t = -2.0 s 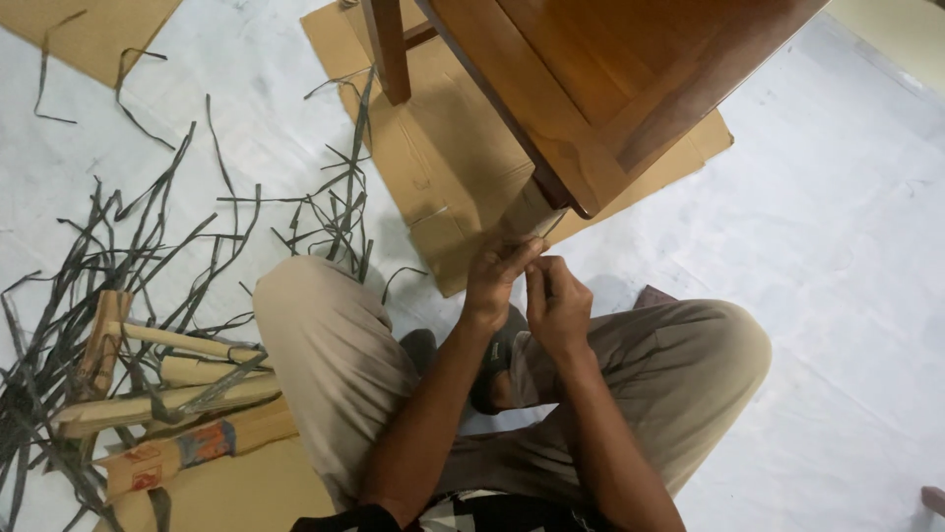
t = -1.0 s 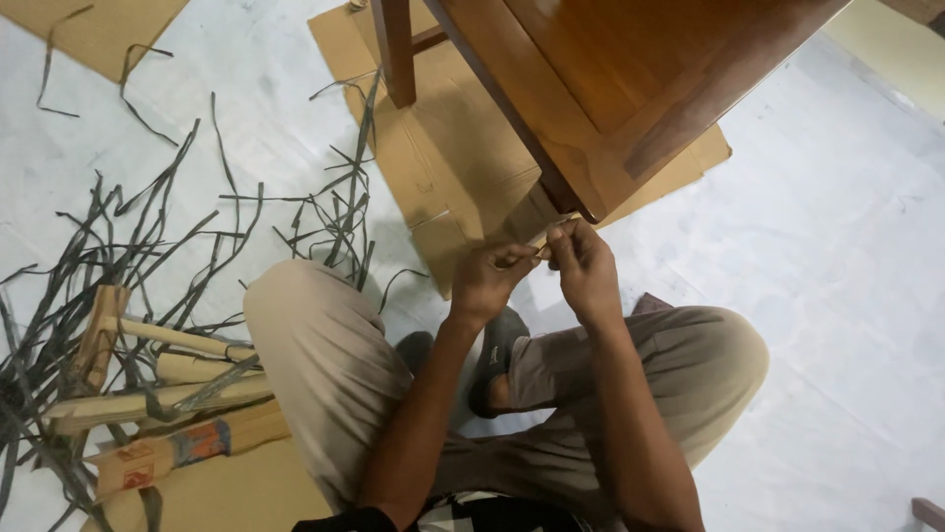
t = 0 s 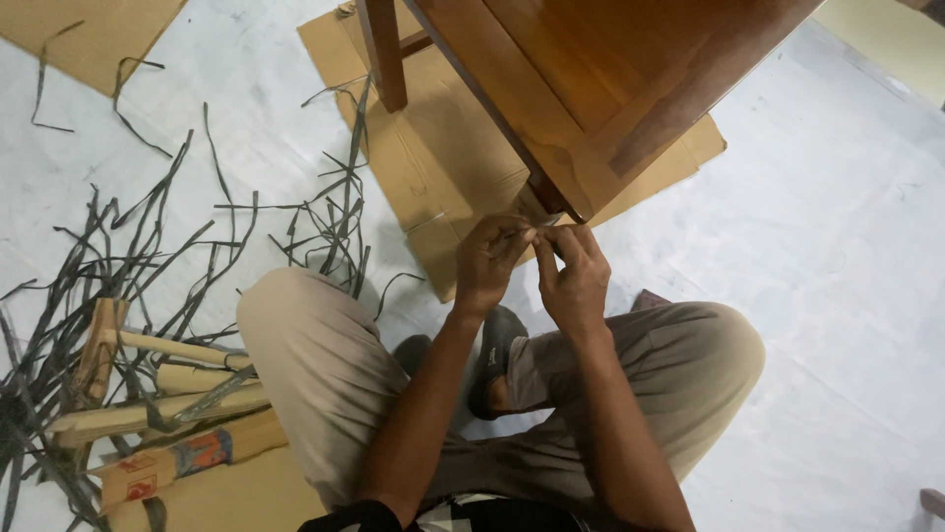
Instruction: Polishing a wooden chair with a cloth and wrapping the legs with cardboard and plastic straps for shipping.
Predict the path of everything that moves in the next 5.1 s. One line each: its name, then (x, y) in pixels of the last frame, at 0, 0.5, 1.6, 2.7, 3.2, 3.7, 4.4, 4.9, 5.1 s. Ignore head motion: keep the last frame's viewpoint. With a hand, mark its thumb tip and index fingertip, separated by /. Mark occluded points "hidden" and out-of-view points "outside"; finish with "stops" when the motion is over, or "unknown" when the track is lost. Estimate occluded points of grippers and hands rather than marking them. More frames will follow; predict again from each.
black plastic strap: (536, 231) (537, 226) (537, 232) (544, 227) (543, 229) (540, 235) (537, 248) stops
left hand: (531, 232)/(526, 225) (529, 216)/(529, 228) (532, 245)/(529, 233) (516, 222)/(518, 220) (518, 234)/(526, 228) (513, 236)/(520, 230) (515, 260)/(533, 248) (521, 259)/(527, 256) (528, 257)/(532, 253)
right hand: (537, 237)/(540, 239) (541, 233)/(544, 244) (538, 240)/(539, 241) (564, 233)/(571, 241) (562, 237)/(568, 240) (566, 243)/(570, 245) (551, 258)/(545, 252) (540, 264)/(535, 257) (539, 258)/(537, 256)

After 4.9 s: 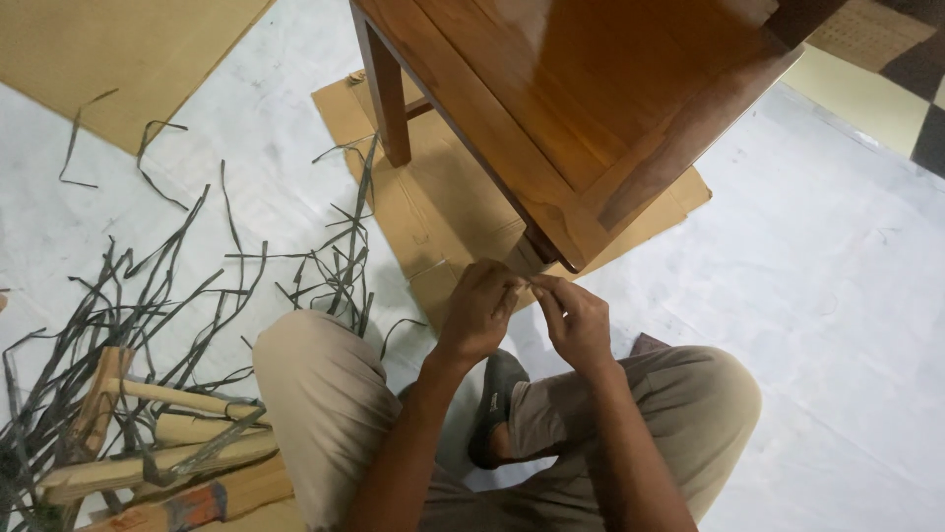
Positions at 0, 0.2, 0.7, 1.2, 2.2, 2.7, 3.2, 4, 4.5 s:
left hand: (518, 286)/(523, 282) (525, 283)/(528, 280) (517, 279)/(538, 271) (529, 274)/(538, 269) (530, 273)/(534, 267) (527, 270)/(532, 266) (526, 274)/(532, 265) (525, 262)/(529, 261) (524, 262)/(528, 261)
right hand: (536, 289)/(531, 283) (535, 285)/(533, 282) (539, 281)/(539, 283) (542, 278)/(542, 279) (543, 278)/(539, 276) (541, 279)/(537, 278) (536, 278)/(534, 274) (548, 282)/(551, 286) (556, 284)/(558, 291)

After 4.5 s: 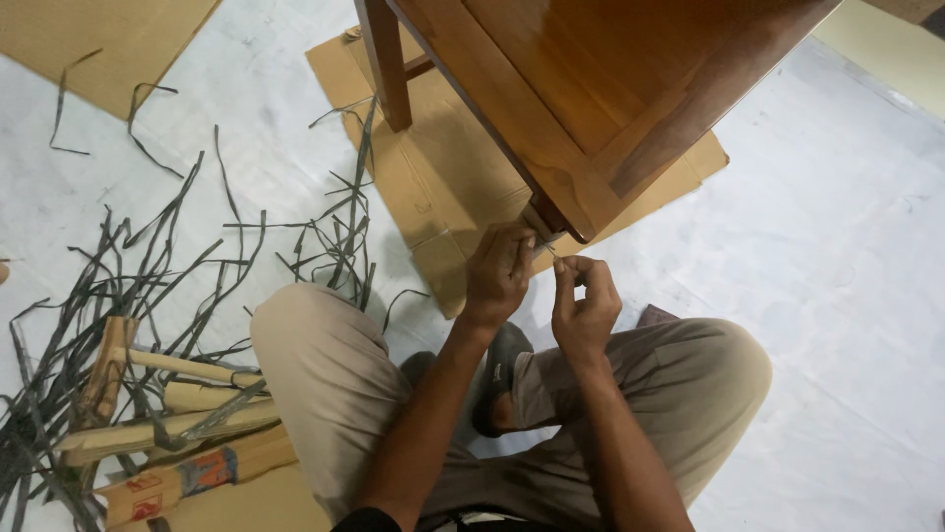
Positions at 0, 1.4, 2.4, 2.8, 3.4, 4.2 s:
left hand: (530, 236)/(533, 235) (549, 249)/(549, 255) (548, 254)/(546, 257) (538, 259)/(533, 259) (523, 267)/(515, 266) (454, 298)/(451, 290)
right hand: (562, 259)/(565, 266) (545, 276)/(547, 280) (541, 279)/(543, 282) (535, 281)/(535, 282) (521, 292)/(519, 296) (474, 327)/(480, 325)

